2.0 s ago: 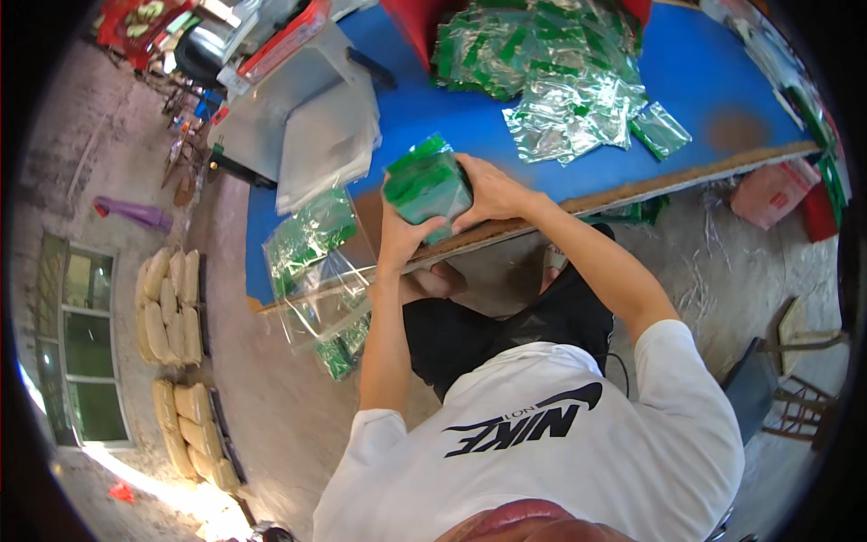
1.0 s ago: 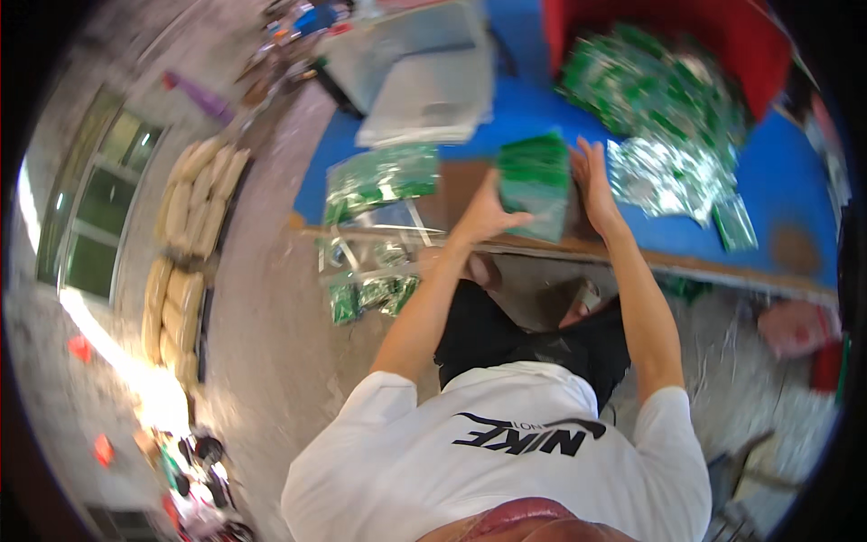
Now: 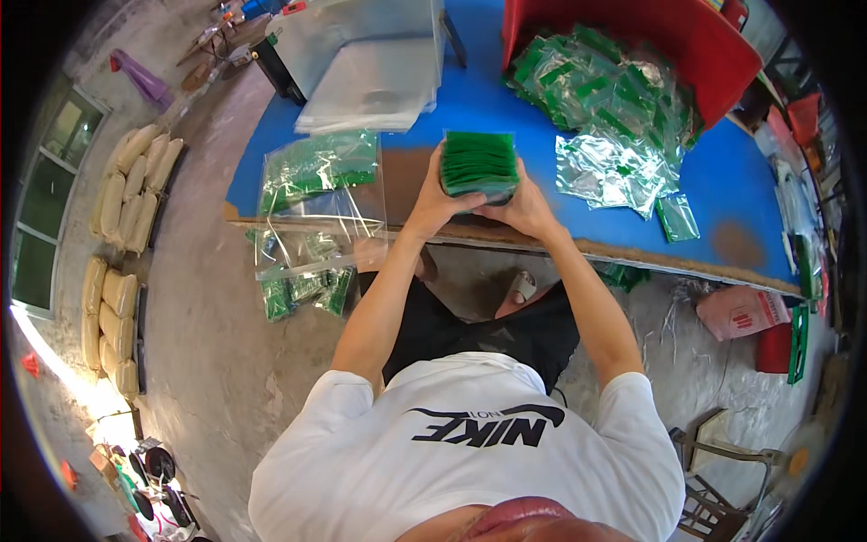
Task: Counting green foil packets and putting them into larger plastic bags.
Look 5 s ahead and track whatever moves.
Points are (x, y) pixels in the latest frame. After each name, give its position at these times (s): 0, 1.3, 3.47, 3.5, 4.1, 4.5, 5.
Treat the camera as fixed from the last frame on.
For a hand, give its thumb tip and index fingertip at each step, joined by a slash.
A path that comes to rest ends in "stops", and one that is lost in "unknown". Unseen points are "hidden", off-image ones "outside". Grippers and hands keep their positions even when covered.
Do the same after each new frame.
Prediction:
stack of green foil packets: (480, 165) (517, 261) (413, 168) (412, 168) (375, 167) (382, 164) (389, 160)
large clear plastic bag: (321, 201) (321, 201) (344, 188) (344, 188) (400, 189) (406, 186) (409, 191)
left hand: (488, 203)/(458, 143) (481, 297)/(476, 210) (425, 187)/(420, 183) (426, 187)/(421, 184) (325, 163)/(326, 154) (333, 163)/(332, 147) (363, 175)/(356, 149)
right hand: (481, 211)/(504, 154) (539, 262)/(504, 262) (432, 166)/(445, 151) (429, 169)/(440, 153) (379, 156)/(398, 159) (395, 151)/(425, 151) (393, 184)/(429, 164)

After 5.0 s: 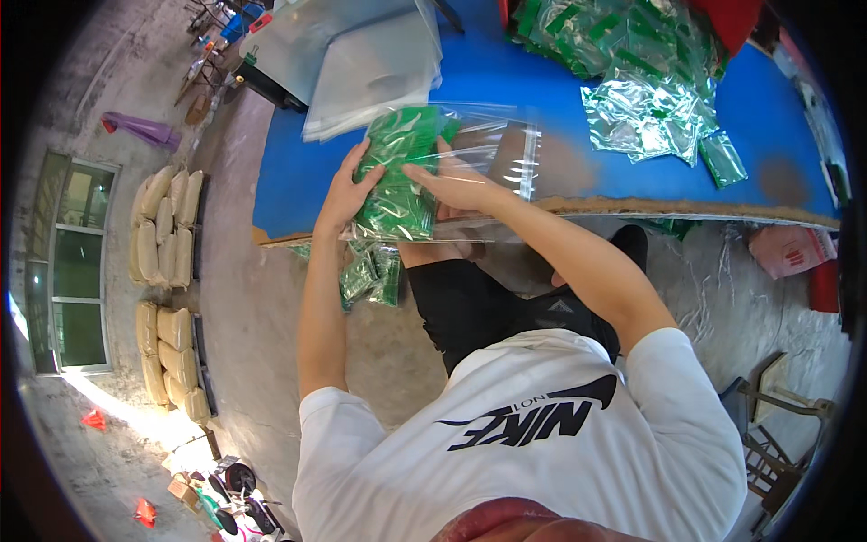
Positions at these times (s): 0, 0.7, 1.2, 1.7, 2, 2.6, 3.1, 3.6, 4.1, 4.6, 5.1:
stack of green foil packets: (406, 146) (425, 137) (432, 128) (429, 139) (442, 134) (413, 142) (356, 144) stops
large clear plastic bag: (436, 173) (457, 182) (457, 171) (450, 180) (464, 189) (415, 187) (357, 194) stops
stack of green foil packets: hidden hidden hidden hidden hidden hidden (521, 167) (491, 213) (473, 204) (469, 213) (472, 236)
left hand: (384, 167)/(371, 141) (413, 166)/(387, 122) (403, 183)/(386, 131) (411, 188)/(391, 132) (453, 179)/(437, 124) (389, 197)/(401, 158) (468, 234)/(483, 241) (500, 231)/(499, 221) (483, 233)/(479, 216) (480, 242)/(476, 223) (481, 250)/(481, 237)
right hand: (417, 171)/(451, 140) (461, 151)/(461, 121) (461, 177)/(461, 151) (468, 186)/(460, 169) (485, 214)/(469, 199) (607, 104)/(641, 75) (531, 186)/(546, 139) (540, 220)/(534, 196) (532, 118)/(542, 105) (528, 132)/(536, 116) (523, 210)/(515, 180)

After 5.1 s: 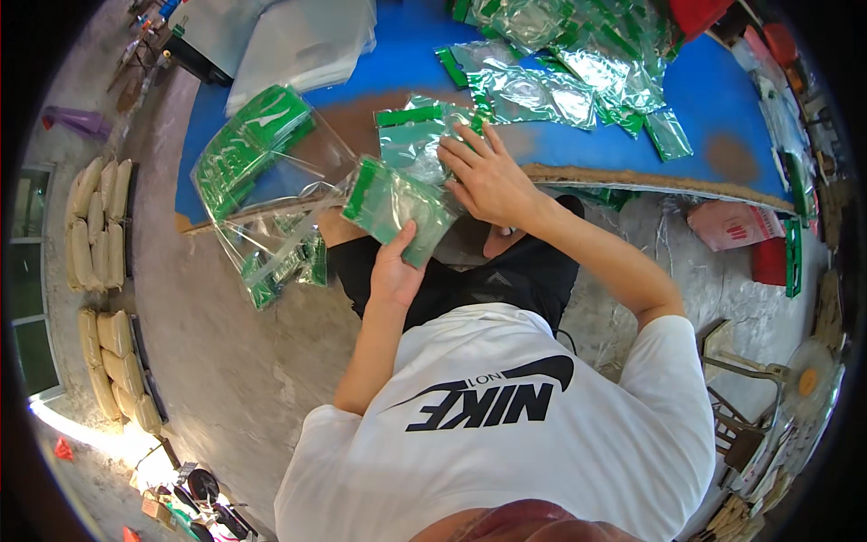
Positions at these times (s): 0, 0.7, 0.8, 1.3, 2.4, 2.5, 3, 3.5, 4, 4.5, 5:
stack of green foil packets: (400, 210) (387, 196) (390, 192) (389, 201) (445, 189) (445, 189) (412, 186) (423, 193) (422, 196) (415, 200) (432, 191)
green foil packet: (454, 118) (422, 125) (428, 125) (453, 130) hidden hidden hidden hidden hidden hidden hidden
left hand: (410, 224)/(410, 211) (406, 205)/(404, 191) (408, 201)/(403, 185) (400, 219)/(386, 196) (454, 209)/(455, 194) (455, 209)/(455, 193) (419, 208)/(421, 192) (426, 219)/(425, 199) (423, 222)/(425, 206) (415, 222)/(417, 206) (428, 218)/(428, 202)
right hand: (453, 181)/(445, 150) (406, 158)/(405, 141) (408, 153)/(407, 135) (466, 163)/(455, 157) (526, 148)/(516, 129) (500, 163)/(487, 151) (469, 154)/(458, 145) (581, 77)/(622, 42) (616, 61)/(626, 55) (558, 75)/(582, 73) (477, 143)/(475, 121)

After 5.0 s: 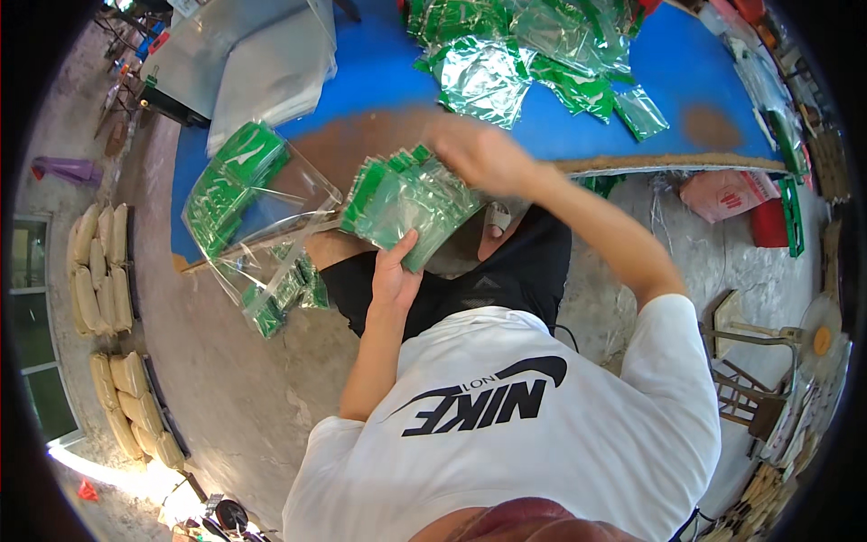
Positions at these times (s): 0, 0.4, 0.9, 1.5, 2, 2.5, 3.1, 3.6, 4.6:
stack of green foil packets: (409, 206) (401, 205) (407, 210) (390, 221) (386, 208) (396, 204) (389, 223) (385, 220) (393, 220)
left hand: (408, 233)/(408, 217) (405, 238)/(405, 217) (411, 246)/(412, 221) (401, 251)/(399, 227) (392, 246)/(387, 222) (401, 244)/(403, 216) (391, 257)/(401, 225) (381, 264)/(389, 232) (387, 262)/(396, 236)
right hand: (443, 155)/(440, 132) (469, 161)/(465, 131) (479, 129)/(471, 103) (463, 178)/(446, 157) (441, 119)/(449, 106) (476, 104)/(488, 76) (478, 117)/(493, 87) (458, 149)/(453, 125) (502, 160)/(535, 108)

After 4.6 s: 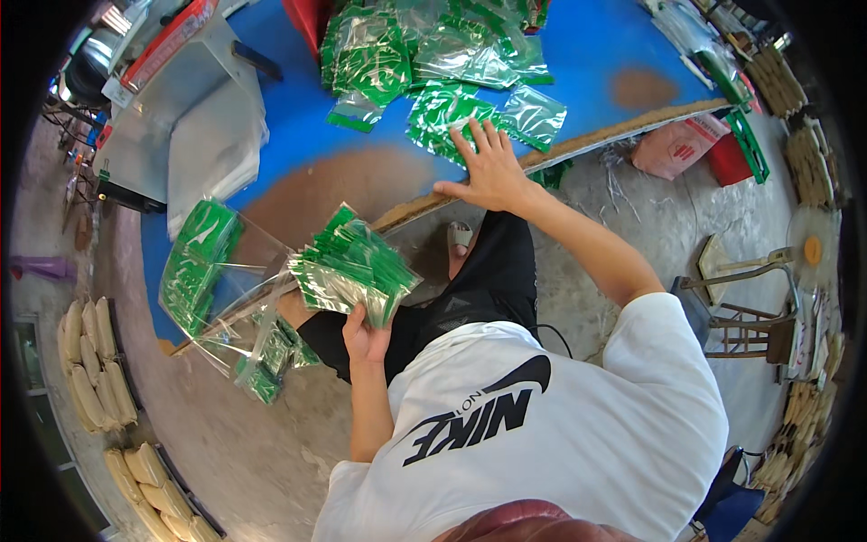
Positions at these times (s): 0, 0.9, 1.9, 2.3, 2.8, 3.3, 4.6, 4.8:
stack of green foil packets: (352, 266) (341, 281) (362, 258) (359, 263) (324, 288) (333, 279) (342, 268) (324, 265)
green foil packet: (534, 117) (534, 117) (534, 117) (500, 122) (436, 269) hidden hidden hidden
left hand: (356, 307)/(359, 279) (345, 325)/(350, 292) (378, 283)/(373, 261) (371, 295)/(362, 267) (329, 331)/(330, 297) (327, 324)/(331, 294) (352, 310)/(343, 284) (338, 308)/(333, 281)
right hand: (440, 181)/(459, 122) (401, 143)/(424, 100) (384, 251)/(393, 227) (481, 188)/(490, 141) (443, 223)/(434, 227) (493, 175)/(498, 173) (345, 162)/(351, 153) (365, 235)/(356, 219)

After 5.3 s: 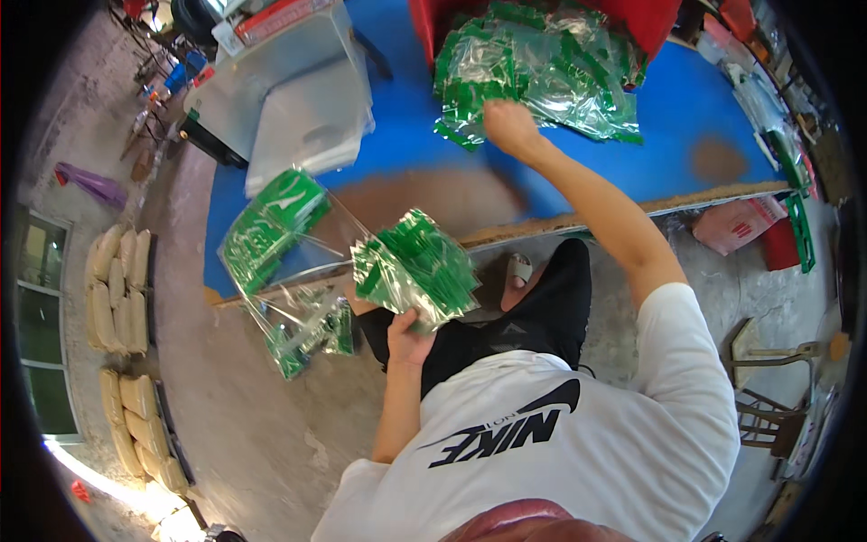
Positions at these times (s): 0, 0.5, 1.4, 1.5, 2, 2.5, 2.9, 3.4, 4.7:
stack of green foil packets: (415, 268) (407, 264) (417, 272) (412, 267) (399, 199) (426, 194) (413, 176) (418, 176) (459, 189)
left hand: (410, 313)/(415, 284) (403, 297)/(409, 274) (405, 310)/(416, 280) (400, 308)/(413, 275) (415, 243)/(398, 212) (435, 232)/(412, 175) (431, 207)/(371, 153) (438, 213)/(379, 157) (425, 223)/(410, 205)
right hand: (487, 113)/(490, 101) (465, 133)/(473, 110) (458, 133)/(484, 103) (461, 135)/(487, 107) (446, 203)/(450, 155) (443, 233)/(447, 164) (434, 223)/(436, 154) (435, 228)/(434, 154) (461, 217)/(462, 188)

